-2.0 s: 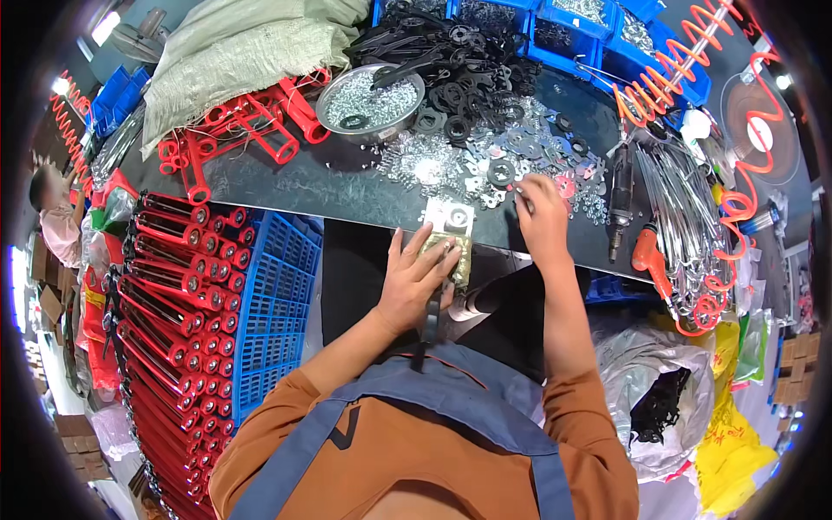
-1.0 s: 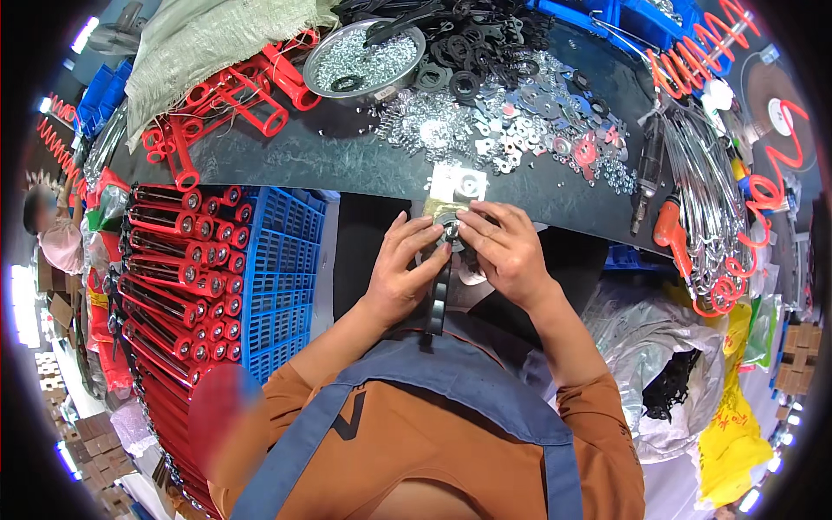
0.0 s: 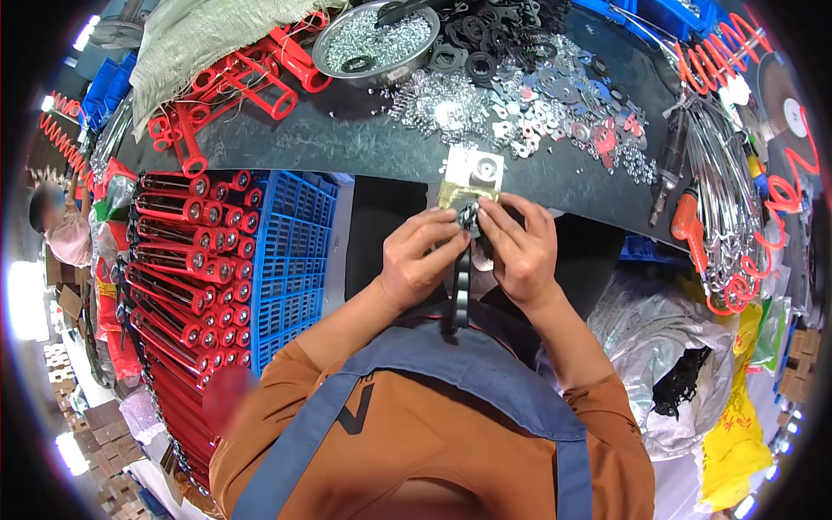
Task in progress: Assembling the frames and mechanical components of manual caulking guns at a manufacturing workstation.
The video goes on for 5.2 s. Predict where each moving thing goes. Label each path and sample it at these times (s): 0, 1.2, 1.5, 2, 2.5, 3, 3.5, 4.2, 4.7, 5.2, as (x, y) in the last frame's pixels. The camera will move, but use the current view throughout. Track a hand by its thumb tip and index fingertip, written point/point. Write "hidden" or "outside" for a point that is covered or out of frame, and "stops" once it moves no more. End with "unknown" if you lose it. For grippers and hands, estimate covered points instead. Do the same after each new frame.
red caulking gun frame: (261, 84) (261, 84) (261, 84) (261, 84) (261, 84) (261, 84) (264, 75) (246, 252) (396, 124) (464, 136)
gray metal disc: hidden hidden hidden hidden hidden hidden (580, 153) (594, 169) (562, 235) (533, 244)
left hand: (458, 241)/(463, 239) (462, 261)/(465, 249) (463, 260)/(466, 248) (466, 260)/(468, 248) (413, 250)/(415, 232) (336, 221)/(341, 209) (294, 75)/(269, 85) (290, 275)/(294, 220) (449, 229)/(456, 140) (460, 244)/(468, 190)
right hand: (495, 239)/(486, 212) (455, 239)/(448, 230) (456, 240)/(451, 229) (459, 240)/(453, 229) (571, 147)/(574, 141) (570, 94)/(574, 97) (592, 152)/(589, 153) (602, 175)/(602, 167) (578, 233)/(574, 227) (552, 237)/(546, 236)

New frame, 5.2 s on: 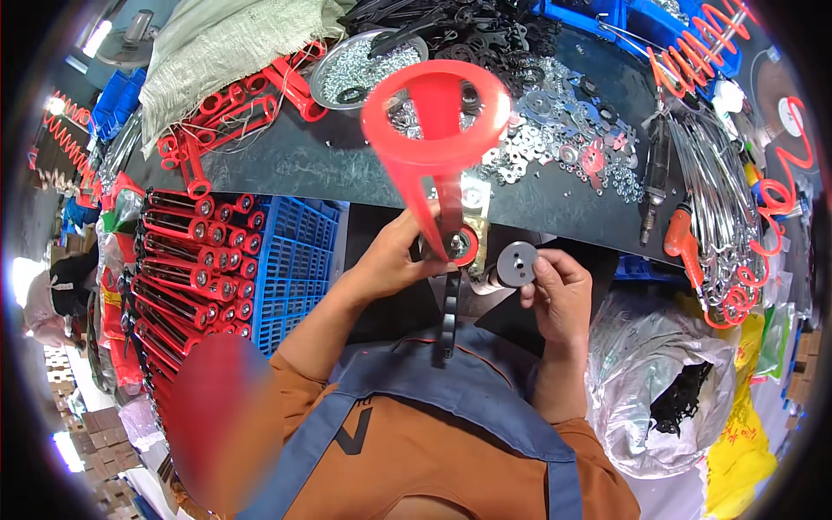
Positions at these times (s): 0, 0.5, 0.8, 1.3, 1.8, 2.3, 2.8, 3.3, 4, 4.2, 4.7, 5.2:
black caulking gun handle: (451, 302) (451, 302) (451, 302) (451, 302) (451, 302) (451, 302) (451, 302) (451, 302) (451, 302) (451, 302) (452, 322) (449, 317)
red caulking gun frame: (439, 162) (439, 155) (456, 158) (447, 159) (457, 162) (457, 162) (457, 162) (457, 162) (457, 162) (457, 162) (484, 149) (484, 235)
gray metal disc: (517, 264) (457, 235) (466, 242) hidden hidden hidden hidden hidden hidden hidden (462, 247) (460, 247)
orange pistol-grip air screwdriver: (680, 237) (680, 237) (680, 237) (680, 237) (680, 231) (679, 227) (679, 223) (703, 299) (541, 363) (543, 365) (585, 272) (518, 222)
small silver screws: hidden hidden hidden hidden hidden hidden (356, 106) (381, 287) (424, 312) (424, 304) hidden hidden
left hand: (447, 265)/(453, 213) (451, 269)/(433, 212) (450, 267)/(448, 240) (440, 264)/(437, 227) (419, 72)/(415, 64) (388, 48)/(384, 47) (349, 102)/(361, 111) (369, 281)/(386, 284) (405, 303)/(421, 302) (406, 294)/(423, 296) (454, 282)/(460, 266) (448, 289)/(451, 277)
right hand: (536, 257)/(531, 256) (475, 237)/(476, 248) (470, 248)/(491, 249) (464, 243)/(483, 231) (484, 220)/(491, 211) (514, 207)/(523, 199) (672, 223)/(683, 193) (696, 316)/(679, 262) (522, 388)/(516, 346) (511, 389)/(508, 360) (564, 311)/(565, 263) (529, 243)/(508, 230)

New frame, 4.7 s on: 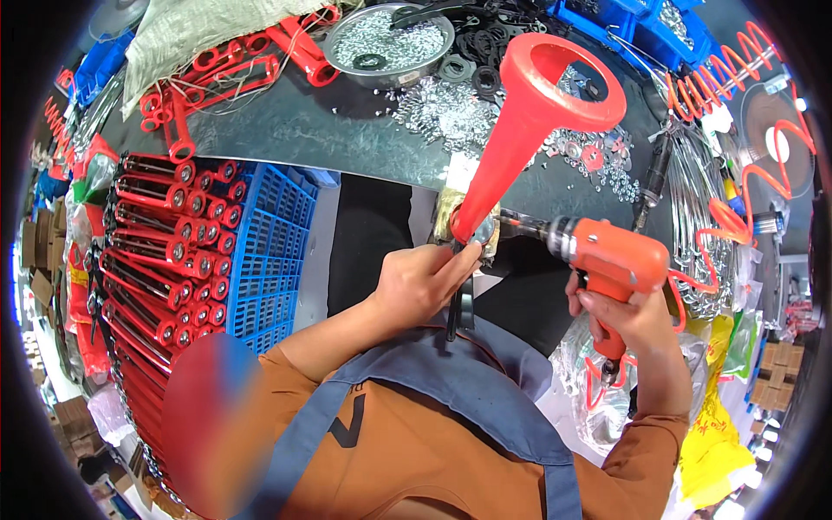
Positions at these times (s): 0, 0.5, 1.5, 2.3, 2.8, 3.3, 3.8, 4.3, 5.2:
black caulking gun handle: (462, 305) (459, 300) (454, 290) (454, 290) (454, 290) (455, 299) (454, 298) (436, 289) (371, 355)
red caulking gun frame: (520, 136) (516, 219) (512, 144) (512, 144) (512, 144) (528, 150) (536, 146) (515, 138) (197, 159)
gray metal disc: (481, 230) (480, 229) (478, 228) (478, 228) (478, 228) (469, 233) (470, 233) (472, 227) (416, 272)
orange pistol-grip air screwdriver: (614, 260) (561, 206) (613, 302) (587, 313) (601, 278) (557, 211) (563, 213) (661, 217) (688, 241)
small silver screws: hidden hidden (418, 262) (450, 286) hidden hidden hidden hidden hidden
left hand: (464, 265)/(475, 249) (455, 272)/(461, 261) (412, 260)/(429, 283) (432, 283)/(438, 279) (445, 267)/(446, 253) (487, 248)/(470, 203) (487, 249)/(466, 205) (466, 241)/(449, 189) (142, 215)/(306, 134)
right hand: (583, 296)/(582, 252) (567, 230)/(544, 216) (590, 346)/(576, 306) (564, 360)/(548, 316) (572, 321)/(571, 268) (561, 260)/(540, 222) (561, 264)/(545, 229) (643, 274)/(631, 219) (446, 292)/(448, 275)

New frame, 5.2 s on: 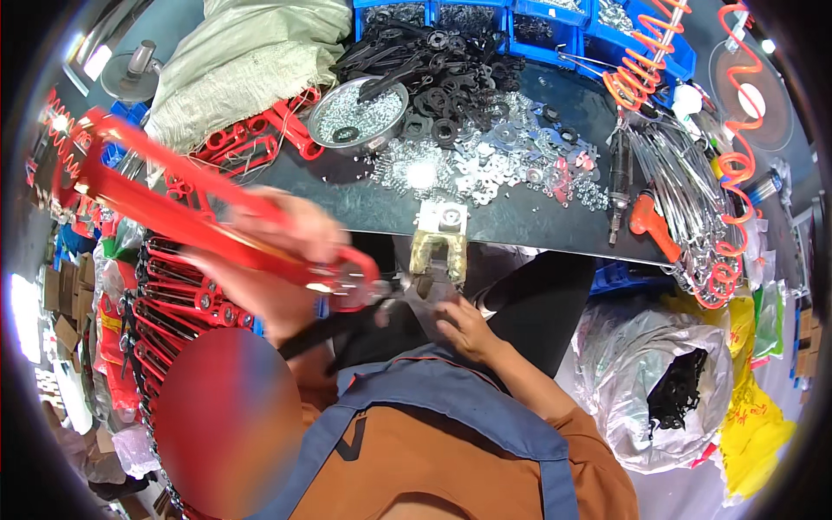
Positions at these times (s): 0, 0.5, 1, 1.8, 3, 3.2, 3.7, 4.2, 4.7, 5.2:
black caulking gun handle: (318, 334) hidden hidden hidden hidden hidden hidden hidden (374, 321) (420, 307)
red caulking gun frame: (214, 214) (300, 202) (415, 178) (430, 190) (429, 176) (435, 170) (427, 173) (439, 165) (284, 215) (275, 269)
gray metal disc: (351, 279) (400, 273) hidden hidden hidden hidden hidden hidden hidden hidden
black straight air driver: (620, 175) (620, 175) (620, 175) (618, 159) (620, 142) (667, 29) outside (589, 118) (593, 193) (593, 193)
small silver nut: hidden hidden (494, 166) (431, 188) (450, 151) (457, 162) (460, 156) (464, 151) hidden hidden
left hand: (182, 247)/(274, 198) (320, 263)/(397, 212) (416, 236)/(445, 205) (440, 230)/(447, 212) (453, 213)/(452, 204) (460, 218)/(455, 203) (461, 220)/(456, 202) (460, 215)/(460, 202) (279, 205)/(319, 176) (322, 317)/(302, 284)
right hand: (438, 324)/(440, 310) (454, 223)/(471, 199) (495, 175)/(489, 159) (606, 163)/(641, 154) (578, 141)/(593, 133) outside (379, 31)/(388, 9) (584, 150)/(599, 144) (473, 285)/(448, 230) (459, 266)/(460, 258)

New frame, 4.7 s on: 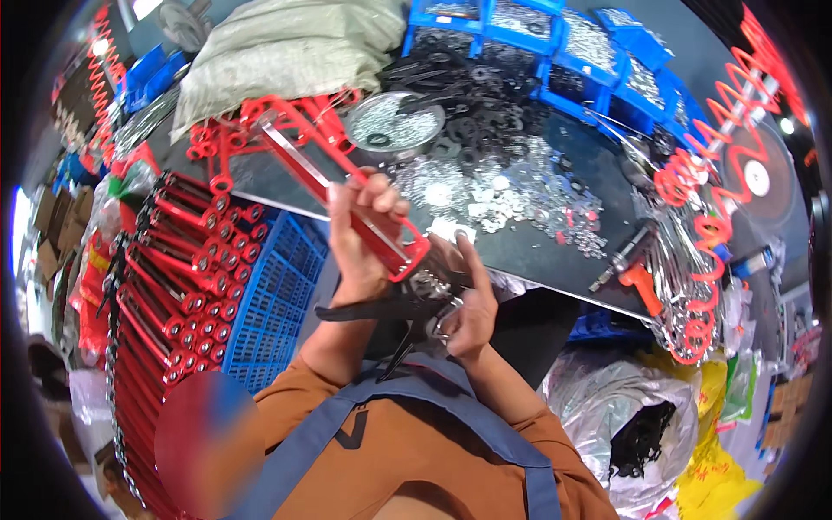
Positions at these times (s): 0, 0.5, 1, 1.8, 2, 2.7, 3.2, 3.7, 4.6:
black caulking gun handle: (383, 309) (423, 310) (401, 366) (109, 304) (106, 310) (104, 308) (105, 309) hidden hidden
red caulking gun frame: (341, 188) (324, 237) (311, 368) (149, 340) (146, 349) (134, 351) (134, 355) hidden hidden
left hand: (317, 184)/(360, 168) (335, 296)/(323, 261) (332, 386)/(335, 369) (136, 317)/(116, 328) (132, 313)/(113, 328) (111, 328)/(112, 328) (116, 329)/(110, 324) (116, 309)/(105, 305) (418, 226)/(423, 212)
right hand: (475, 296)/(460, 245) (463, 280)/(464, 273) (391, 390)/(393, 313) (379, 332)/(371, 318) (389, 336)/(383, 324) (427, 312)/(419, 306) (422, 323)/(413, 318) (466, 289)/(457, 290) (615, 138)/(615, 137)

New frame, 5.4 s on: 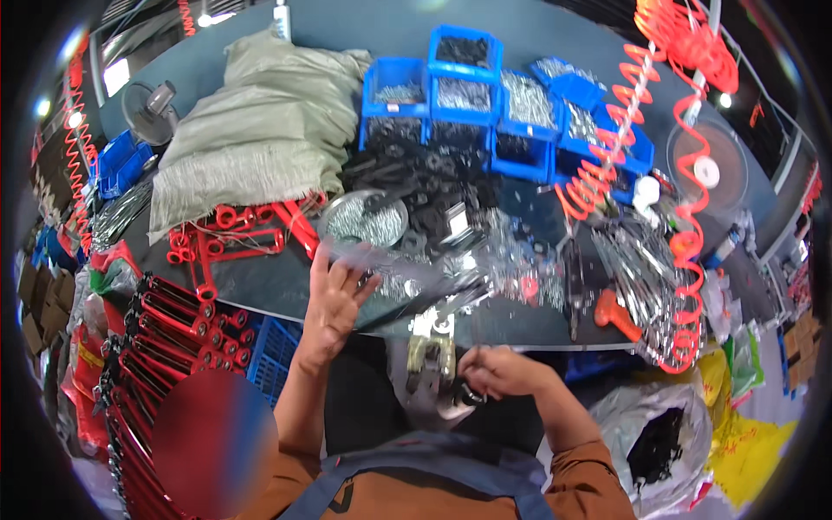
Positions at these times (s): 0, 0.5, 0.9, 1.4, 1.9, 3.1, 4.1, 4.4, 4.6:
black caulking gun handle: (410, 305) (401, 420) (420, 411) (436, 415) (442, 411) (426, 412) (432, 404) stops
black plastic ring: hidden hidden hidden (473, 225) (470, 235) (434, 359) stops
red caulking gun frame: hidden (299, 230) (299, 230) (299, 230) (299, 230) (299, 230) (287, 224) (269, 266) (275, 289)
left hand: (336, 328)/(333, 236) (438, 390)/(447, 360) (447, 387)/(440, 352) (446, 390)/(443, 353) (451, 385)/(447, 346) (425, 379)/(435, 365) (310, 234)/(302, 249) (274, 288)/(274, 296) (250, 308)/(270, 312)
right hand: (469, 369)/(462, 369) (456, 406)/(457, 387) (471, 376)/(469, 367) (482, 302)/(483, 297) (467, 239)/(470, 235) (447, 354)/(454, 346) (515, 290)/(516, 294) (523, 285)/(518, 286) (521, 284)/(518, 283)

